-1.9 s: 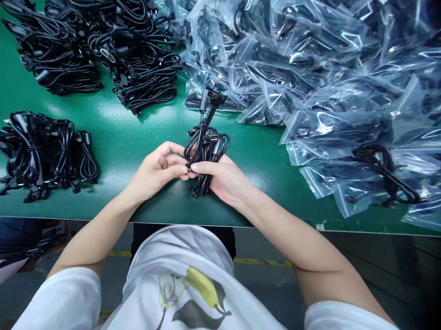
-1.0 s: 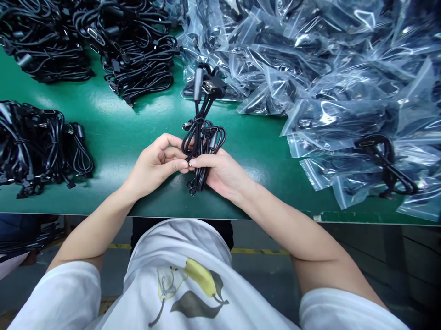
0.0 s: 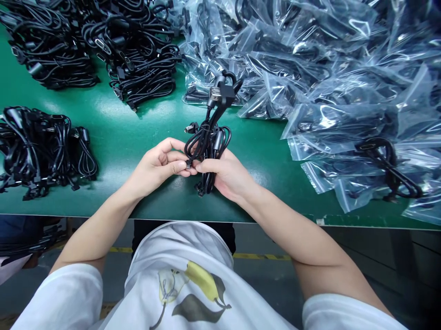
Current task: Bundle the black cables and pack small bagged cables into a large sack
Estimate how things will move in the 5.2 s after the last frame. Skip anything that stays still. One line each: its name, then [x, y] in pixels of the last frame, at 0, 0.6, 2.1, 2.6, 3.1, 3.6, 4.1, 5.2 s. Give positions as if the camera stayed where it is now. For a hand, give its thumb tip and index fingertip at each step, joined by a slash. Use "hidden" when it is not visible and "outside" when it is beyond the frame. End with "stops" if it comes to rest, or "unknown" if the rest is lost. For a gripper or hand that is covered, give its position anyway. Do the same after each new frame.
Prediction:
bunch of coiled black cables: hidden hidden [5, 167] [106, 150] [188, 150] [183, 147] [191, 152] [216, 146]
left hand: [192, 164]/[186, 152] [191, 175]/[190, 163] outside/[56, 172] [107, 165]/[129, 157] [183, 139]/[178, 134] [177, 139]/[172, 130] [192, 154]/[182, 138] [193, 148]/[192, 141]
right hand: [195, 169]/[194, 156] [193, 148]/[199, 139] unknown

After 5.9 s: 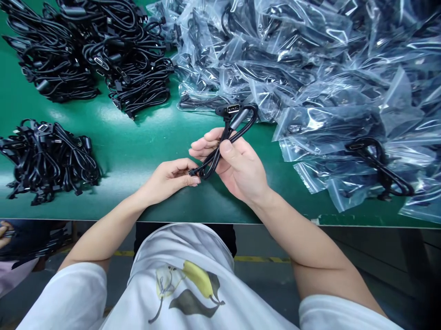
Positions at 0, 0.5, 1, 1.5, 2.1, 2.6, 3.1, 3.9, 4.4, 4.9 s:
bunch of coiled black cables: [225, 139] [228, 158] [214, 167] [222, 166] [199, 167] [203, 164] [204, 166] [205, 168] [235, 142] [243, 137]
left hand: [205, 179]/[200, 179] [43, 157]/[20, 150] [6, 159]/[18, 150] [191, 162]/[194, 161] [186, 146]/[186, 153] [184, 147]/[185, 148] [179, 148]/[176, 136] [184, 153]/[192, 137] [206, 185]/[198, 174] [209, 181]/[205, 180]
right hand: [218, 135]/[208, 138] [201, 157]/[203, 160] [190, 165]/[188, 174] [194, 158]/[180, 146] [199, 163]/[190, 137] [190, 166]/[182, 151] [187, 161]/[187, 162] [187, 165]/[194, 165] [213, 138]/[232, 148] [220, 143]/[233, 142]

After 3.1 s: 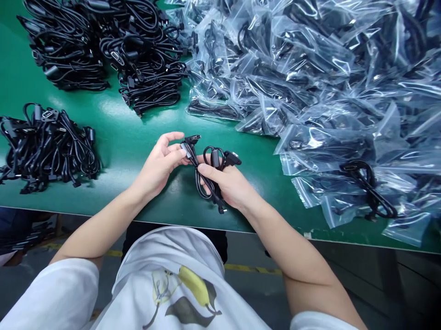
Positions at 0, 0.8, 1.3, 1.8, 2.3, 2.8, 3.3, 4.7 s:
bunch of coiled black cables: [210, 171] [211, 173] [245, 150] [252, 146] [236, 159] [220, 169] [224, 162] [208, 171]
left hand: [187, 151]/[184, 138] [191, 155]/[199, 141] [211, 190]/[202, 178] [213, 186]/[208, 185] [188, 185]/[191, 184] [61, 142]/[69, 135] [194, 153]/[191, 160] [194, 154]/[184, 148]
right hand: [196, 164]/[193, 165] [196, 168]/[200, 169] [226, 145]/[240, 156] [232, 150]/[242, 150] [221, 151]/[222, 144] [201, 167]/[204, 162] [207, 158]/[210, 153] [196, 165]/[200, 165]

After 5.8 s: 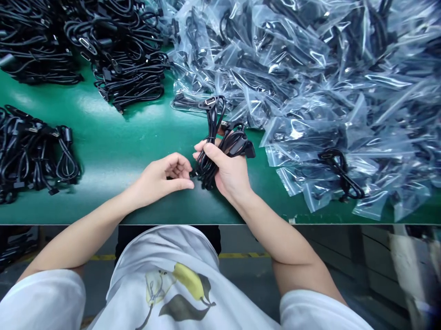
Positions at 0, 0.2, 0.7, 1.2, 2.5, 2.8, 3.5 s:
bunch of coiled black cables: [220, 145] [218, 151] [215, 149] [193, 162] [20, 64] [24, 74] hidden
pile of coiled black cables: [33, 154] [33, 154] [33, 154] [33, 154] [33, 154] [33, 154] [76, 167]
left hand: [196, 185]/[187, 173] [195, 178]/[187, 175] [194, 177]/[191, 175] [180, 202]/[176, 193] unknown
right hand: [204, 141]/[202, 145] [200, 147]/[197, 147] [204, 148]/[201, 144] [182, 153]/[186, 145] [32, 94]/[22, 76] [45, 104]/[20, 71] [98, 171]/[103, 149]

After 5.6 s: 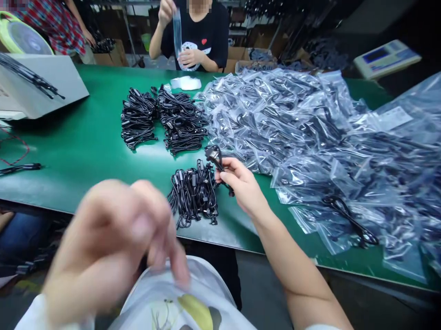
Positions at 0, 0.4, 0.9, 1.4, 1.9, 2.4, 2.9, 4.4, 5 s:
bunch of coiled black cables: [220, 167] [200, 172] [203, 173] [202, 175] [215, 170] [234, 161] [225, 180] [209, 182] [209, 184]
left hand: [164, 207]/[165, 197] [204, 167]/[194, 166] [200, 166]/[195, 167] [197, 166]/[197, 161] [198, 169]/[200, 160] [214, 195]/[206, 191] [198, 176]/[198, 174] [197, 171]/[191, 166] [200, 176]/[196, 165]
right hand: [218, 174]/[216, 165] [197, 178]/[198, 173] [203, 172]/[200, 175] [199, 181]/[200, 175] [213, 168]/[211, 164] [228, 164]/[229, 156] [213, 184]/[226, 191] [199, 191]/[212, 195] [197, 188]/[207, 189]

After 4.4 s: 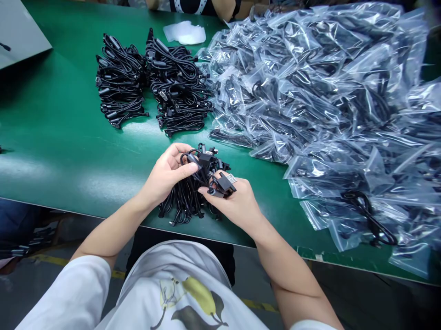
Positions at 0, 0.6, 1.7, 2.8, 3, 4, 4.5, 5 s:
bunch of coiled black cables: [214, 179] [215, 183] [267, 167] [300, 163] [263, 166] [217, 198] [223, 177] [219, 178]
left hand: [200, 166]/[191, 156] [203, 173]/[197, 156] [225, 194]/[213, 172] [215, 177]/[215, 168] [208, 173]/[212, 170] [209, 173]/[200, 165] [201, 170]/[196, 156] [194, 163]/[191, 154]
right hand: [200, 189]/[217, 195] [199, 188]/[210, 188] [248, 157]/[252, 171] [292, 152]/[267, 160] [234, 172]/[243, 174] [219, 192]/[215, 194] [202, 190]/[212, 187] [200, 193]/[217, 189]

